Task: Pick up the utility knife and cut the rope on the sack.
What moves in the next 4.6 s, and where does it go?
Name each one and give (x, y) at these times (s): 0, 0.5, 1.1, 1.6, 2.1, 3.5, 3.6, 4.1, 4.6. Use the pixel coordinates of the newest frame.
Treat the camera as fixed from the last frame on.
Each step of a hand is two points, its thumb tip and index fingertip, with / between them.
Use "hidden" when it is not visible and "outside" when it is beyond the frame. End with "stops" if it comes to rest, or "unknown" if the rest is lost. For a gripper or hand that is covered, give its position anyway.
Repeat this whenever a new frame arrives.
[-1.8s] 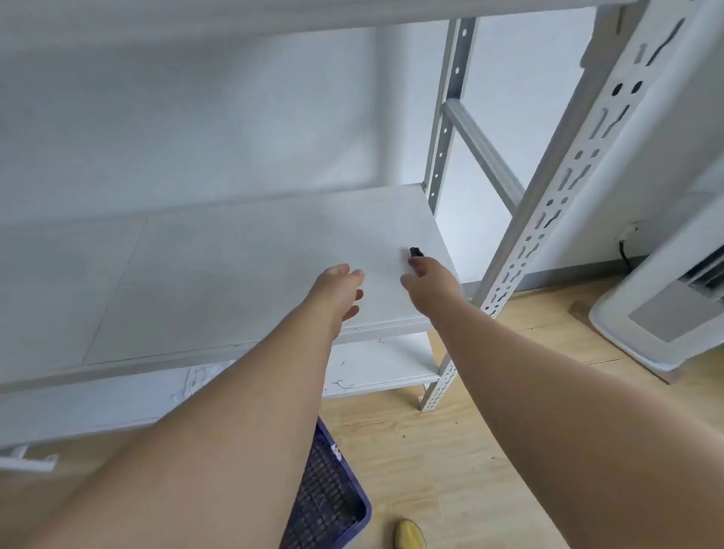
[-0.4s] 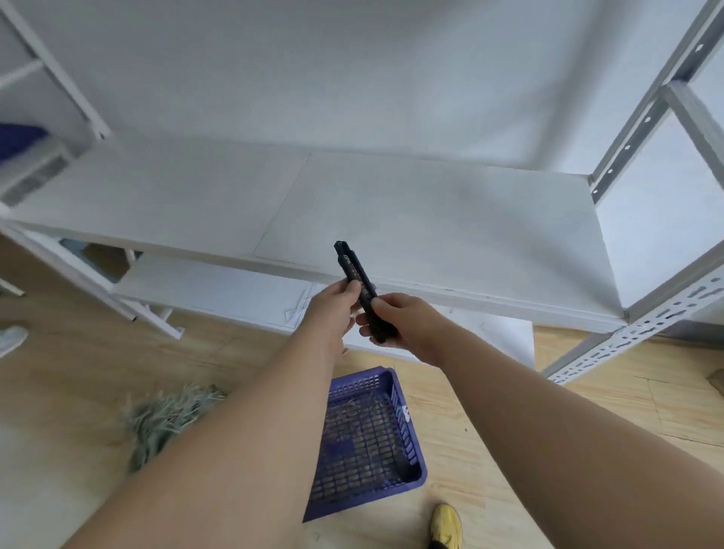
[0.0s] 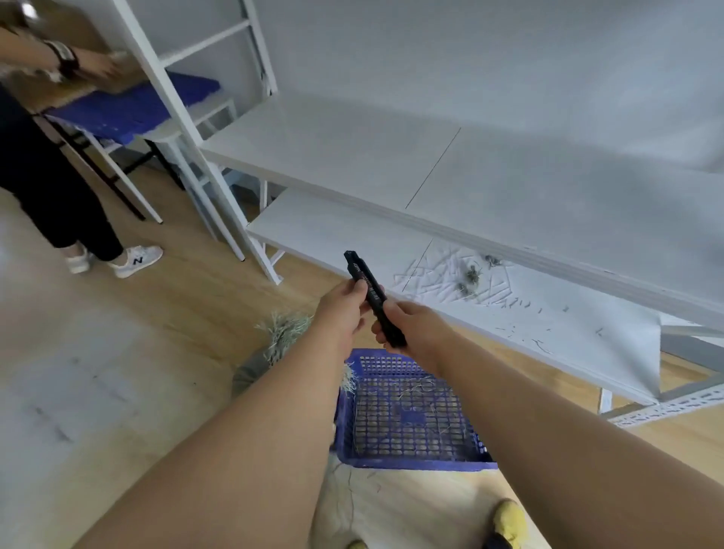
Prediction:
black utility knife: (374, 299) (361, 329) (372, 350) (330, 392) (296, 380) (302, 374) (305, 378) (296, 383) (304, 381)
green woven sack: (271, 360) (271, 360) (271, 360) (271, 360) (278, 412) (294, 420) stops
left hand: (364, 284)/(377, 283) (350, 314)/(361, 310) (352, 329)/(356, 318) (280, 393)/(282, 388) (269, 388)/(262, 373) (294, 398)/(272, 378) (287, 391)/(267, 375) (285, 388)/(274, 386) (293, 390)/(280, 381)
right hand: (386, 304)/(373, 316) (363, 321)/(353, 338) (366, 333)/(358, 352) (313, 386)/(320, 389) (284, 382)/(290, 379) (289, 378)/(294, 374) (292, 386)/(297, 379) (287, 390)/(280, 380) (293, 387)/(293, 384)

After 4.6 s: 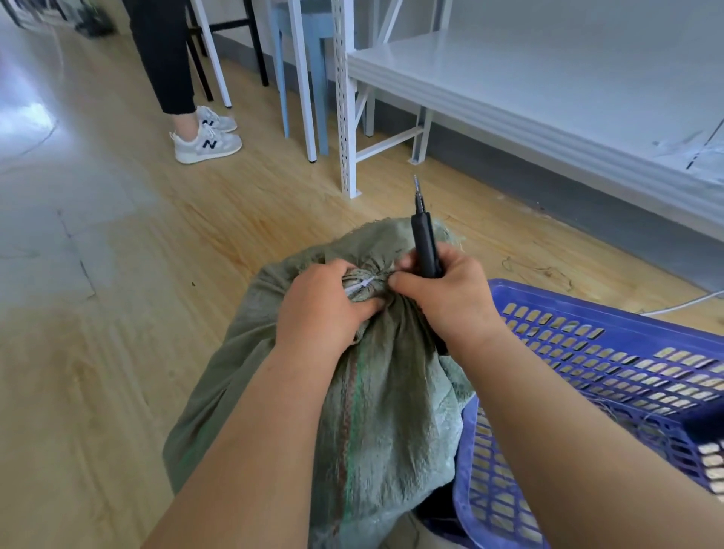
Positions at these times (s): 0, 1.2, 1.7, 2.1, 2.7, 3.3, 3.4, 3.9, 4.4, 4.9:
black utility knife: (430, 268) (419, 263) (433, 268) (441, 273) (425, 317) (411, 304) (410, 302) (405, 300) (403, 296) (401, 293)
green woven sack: (345, 379) (350, 392) (347, 395) (349, 397) stops
thin white tie cord: (360, 284) (367, 273) (378, 263) (371, 270) (368, 268) (368, 270) (368, 269) (365, 267) stops
left hand: (384, 295)/(356, 268) (384, 282)/(364, 248) (397, 277)/(400, 254) (379, 273)/(379, 268) (374, 270)/(374, 263) (375, 267)/(374, 265) (375, 267)/(374, 265) (370, 266)/(373, 264) (366, 265)/(370, 262) (363, 262)/(368, 259)
right hand: (393, 278)/(402, 266) (379, 278)/(388, 267) (397, 270)/(405, 270) (400, 263)/(411, 265) (410, 294)/(410, 291) (404, 303)/(405, 294) (402, 300)/(404, 289) (397, 297)/(398, 289) stops

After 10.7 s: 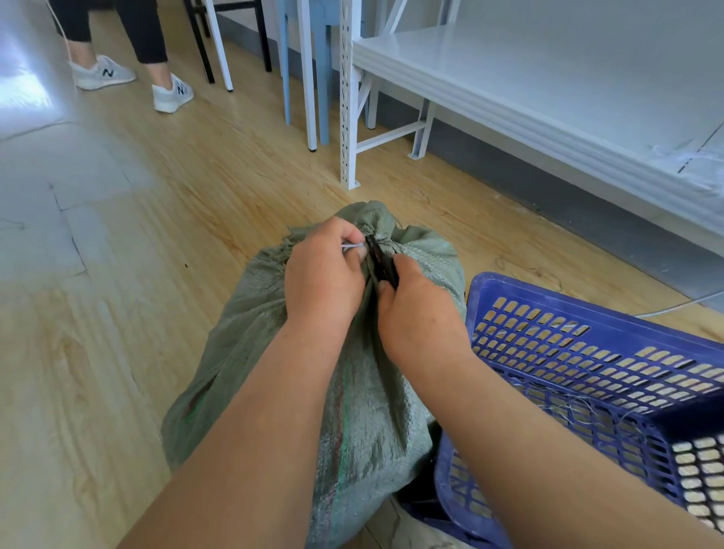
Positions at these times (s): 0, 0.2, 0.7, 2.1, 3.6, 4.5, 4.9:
black utility knife: (387, 273) (382, 268) (383, 267) (412, 251) (417, 248) (411, 272) (409, 275)
thin white tie cord: (354, 246) (349, 242) (351, 244) (356, 239) (367, 255) (361, 246) (358, 246)
left hand: (355, 243)/(361, 240) (349, 241)/(355, 236) (352, 243)/(357, 238) (359, 240)/(366, 234) (376, 257)/(379, 252) (370, 239)/(372, 238) (371, 239)/(373, 235)
right hand: (383, 277)/(383, 265) (378, 272)/(378, 258) (381, 272)/(382, 263) (377, 236)/(390, 236) (392, 248)/(387, 247) (404, 266)/(403, 258) (400, 273)/(397, 262)

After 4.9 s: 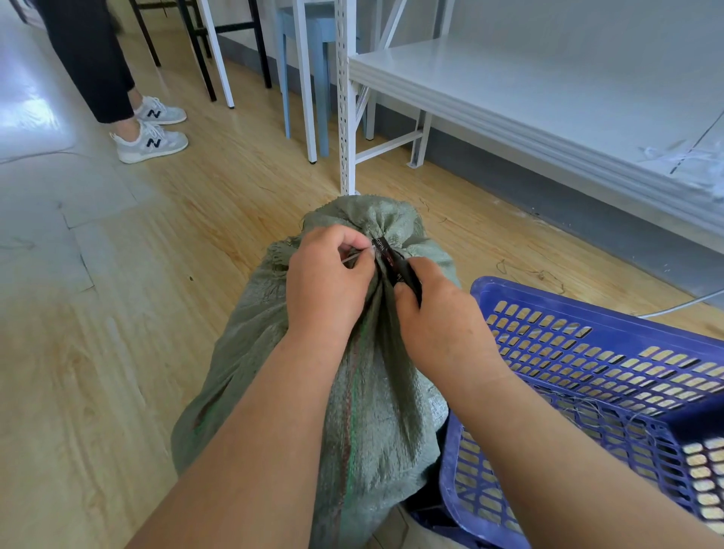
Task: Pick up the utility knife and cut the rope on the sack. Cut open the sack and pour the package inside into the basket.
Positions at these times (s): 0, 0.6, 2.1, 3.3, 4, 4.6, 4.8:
black utility knife: (407, 281) (391, 278) outside outside (705, 235) outside outside
green woven sack: (343, 374) (341, 378) outside stops
thin white tie cord: (358, 255) (350, 257) outside hidden hidden hidden hidden
left hand: (370, 247)/(371, 243) (362, 251)/(364, 248) outside outside (687, 282)/(706, 273) outside outside
right hand: (398, 279)/(395, 269) (390, 279)/(390, 267) outside outside (688, 261)/(675, 230) outside outside

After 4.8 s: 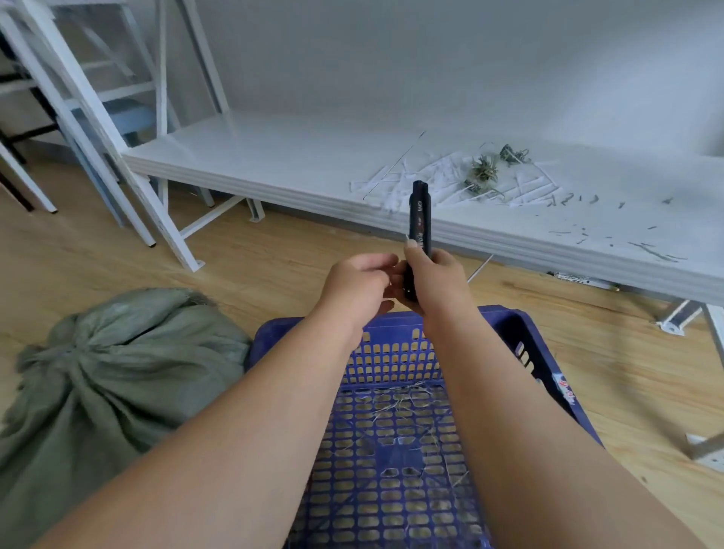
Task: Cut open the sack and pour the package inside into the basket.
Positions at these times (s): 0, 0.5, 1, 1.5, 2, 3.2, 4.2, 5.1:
black utility knife: (419, 240) (206, 332) (207, 297) (265, 355) (338, 350) (312, 348) (215, 327) (296, 259)
green woven sack: (113, 396) (85, 488) outside (58, 481) (139, 452) (132, 487) (50, 484) (36, 303)
left hand: (383, 277)/(399, 256) (43, 332)/outside (166, 339)/(116, 281) (215, 415)/(218, 363) (225, 433)/(248, 421) (112, 391)/(115, 386) (142, 295)/(159, 282) (121, 326)/(128, 321)
right hand: (410, 241)/(402, 258) (174, 343)/(188, 339) (171, 296)/(174, 280) (238, 378)/(265, 357) (337, 379)/(355, 374) (322, 376)/(326, 366) (174, 329)/(194, 329) (266, 270)/(273, 273)

